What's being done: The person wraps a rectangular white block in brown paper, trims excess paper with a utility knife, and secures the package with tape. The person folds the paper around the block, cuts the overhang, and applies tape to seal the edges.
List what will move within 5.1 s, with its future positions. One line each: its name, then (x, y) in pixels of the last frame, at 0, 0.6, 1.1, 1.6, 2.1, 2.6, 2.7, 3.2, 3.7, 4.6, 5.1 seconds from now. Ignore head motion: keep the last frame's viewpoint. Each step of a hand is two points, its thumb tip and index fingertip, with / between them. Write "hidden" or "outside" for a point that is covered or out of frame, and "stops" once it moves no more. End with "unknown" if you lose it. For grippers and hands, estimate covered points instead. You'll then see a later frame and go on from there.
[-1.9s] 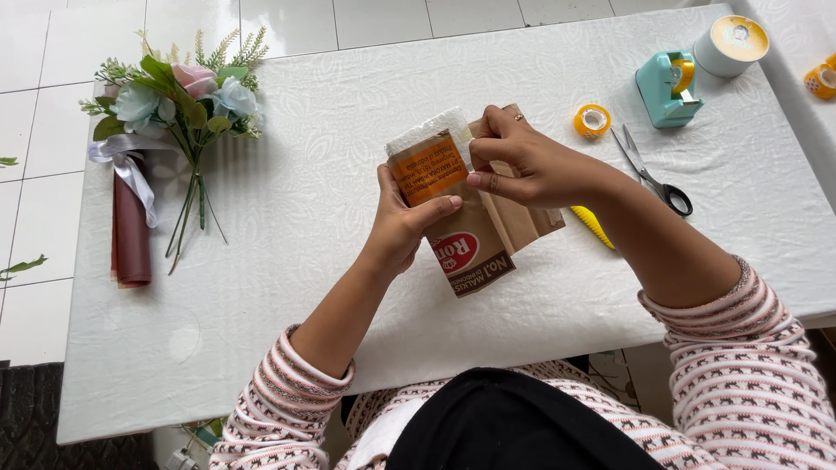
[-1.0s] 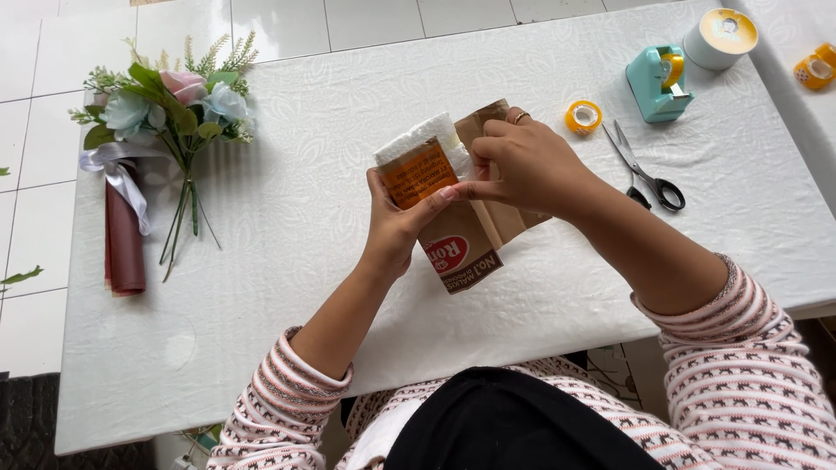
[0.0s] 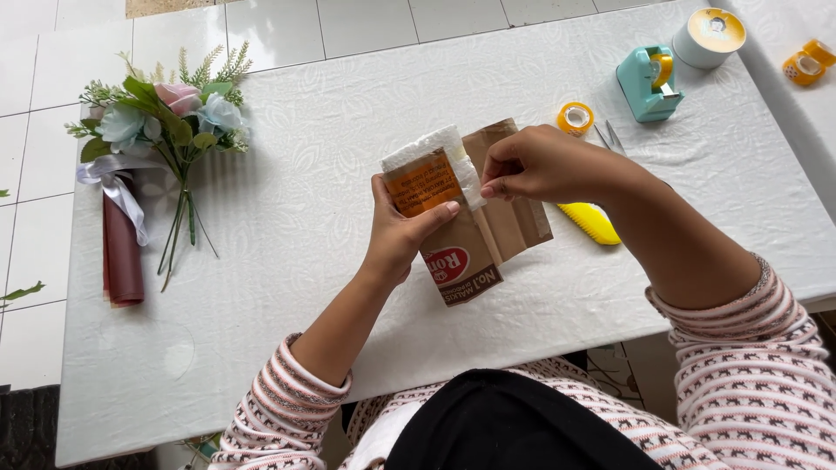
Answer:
white foam block: (428, 154) (427, 157) (423, 158) (422, 155) (429, 156) (416, 148) (416, 145) (430, 158) (434, 161) (440, 138) (450, 135)
left hand: (463, 206)/(412, 176) (458, 202)/(409, 178) (448, 200)/(407, 185) (444, 198)/(408, 179) (451, 203)/(414, 174) (439, 201)/(402, 158) (442, 203)/(409, 168) (460, 227)/(420, 172) (470, 221)/(421, 183) (474, 168)/(433, 162) (484, 167)/(444, 150)
right hand: (486, 192)/(492, 194) (484, 189)/(479, 161) (477, 192)/(467, 192) (480, 182)/(466, 187) (479, 192)/(487, 169) (532, 115)/(538, 98) (519, 121)/(513, 107) (495, 159)/(444, 150) (451, 162)/(442, 166) (462, 170)/(455, 170) (476, 176)/(467, 146)

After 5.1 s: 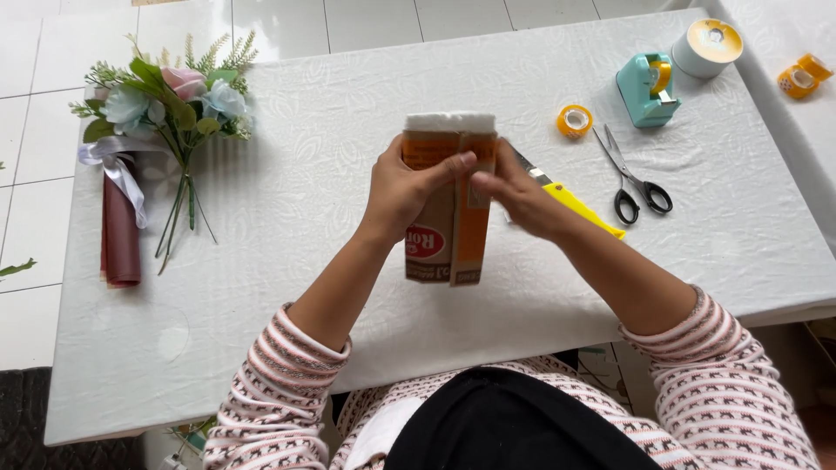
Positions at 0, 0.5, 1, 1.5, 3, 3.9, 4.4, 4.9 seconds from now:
brown and orange printed cardboard wrapper: (447, 206) (422, 248) (375, 245) (372, 253) (373, 241) (441, 115) (442, 124) (414, 159)
white foam block: (449, 128) (472, 187) (445, 227) (442, 245) hidden (453, 211) (449, 218) (439, 244)
left hand: (481, 159)/(443, 143) (479, 230)/(454, 195) (425, 275)/(421, 194) (420, 290)/(419, 212) (409, 281)/(401, 257) (446, 166)/(439, 154) (453, 183)/(439, 159) (408, 135)/(401, 124)
right hand: (473, 169)/(465, 141) (474, 210)/(468, 185) (436, 245)/(456, 220) (429, 267)/(434, 250) (415, 271)/(420, 212) (443, 191)/(456, 147) (438, 204)/(450, 150) (427, 231)/(424, 174)

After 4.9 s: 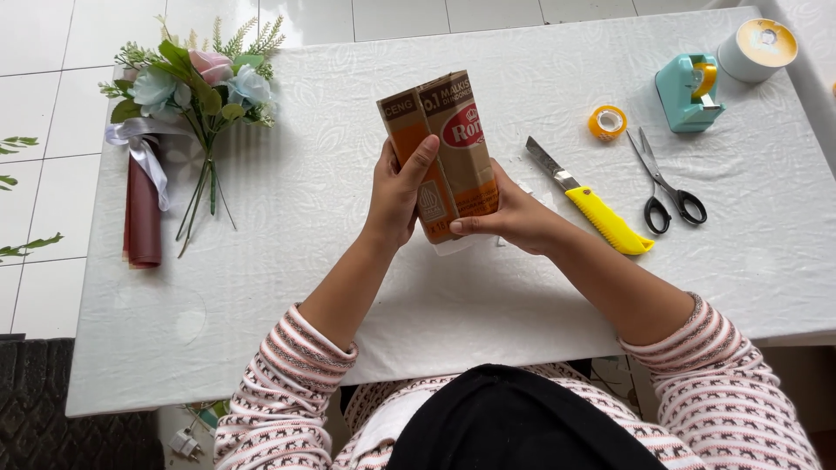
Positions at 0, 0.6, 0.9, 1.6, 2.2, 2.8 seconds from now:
brown and orange printed cardboard wrapper: (440, 154) (443, 151) (462, 129) (483, 112) (504, 136) (449, 117)
white foam block: (460, 243) (468, 229) (473, 222) (485, 211) (509, 223) (481, 186)
left hand: (436, 129)/(428, 118) (462, 149)/(430, 117) (477, 169)/(452, 141) (485, 181)/(469, 165) (513, 206)/(489, 184) (469, 173)/(456, 161)
right hand: (449, 230)/(449, 170) (448, 226)/(448, 162) (460, 202)/(463, 146) (470, 183)/(482, 143) (498, 197)/(509, 156) (711, 78)/(718, 93)

